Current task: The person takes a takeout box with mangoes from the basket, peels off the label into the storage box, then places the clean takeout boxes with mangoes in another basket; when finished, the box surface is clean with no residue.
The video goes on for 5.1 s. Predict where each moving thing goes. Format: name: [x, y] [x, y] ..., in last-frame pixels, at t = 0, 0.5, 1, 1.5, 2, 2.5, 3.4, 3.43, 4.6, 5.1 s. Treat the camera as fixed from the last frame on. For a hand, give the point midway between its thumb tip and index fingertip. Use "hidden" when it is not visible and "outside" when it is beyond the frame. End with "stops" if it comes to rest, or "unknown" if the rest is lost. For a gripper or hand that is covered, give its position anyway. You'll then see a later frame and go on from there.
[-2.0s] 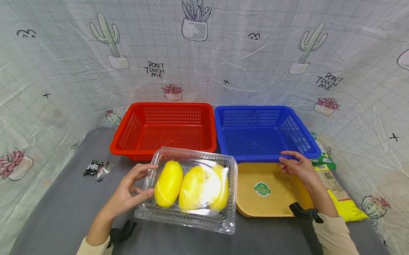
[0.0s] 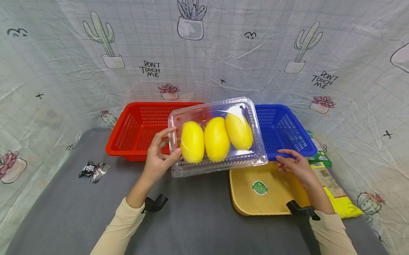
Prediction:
clear plastic takeout box with three mangoes: [217, 137] [225, 129] [228, 119] [236, 115] [244, 118] [253, 125] [255, 127] [256, 127] [256, 131] [258, 133]
left hand: [176, 141] [187, 131] [192, 120] [201, 117] [214, 116] [225, 121] [235, 122] [235, 122] [242, 123] [240, 125]

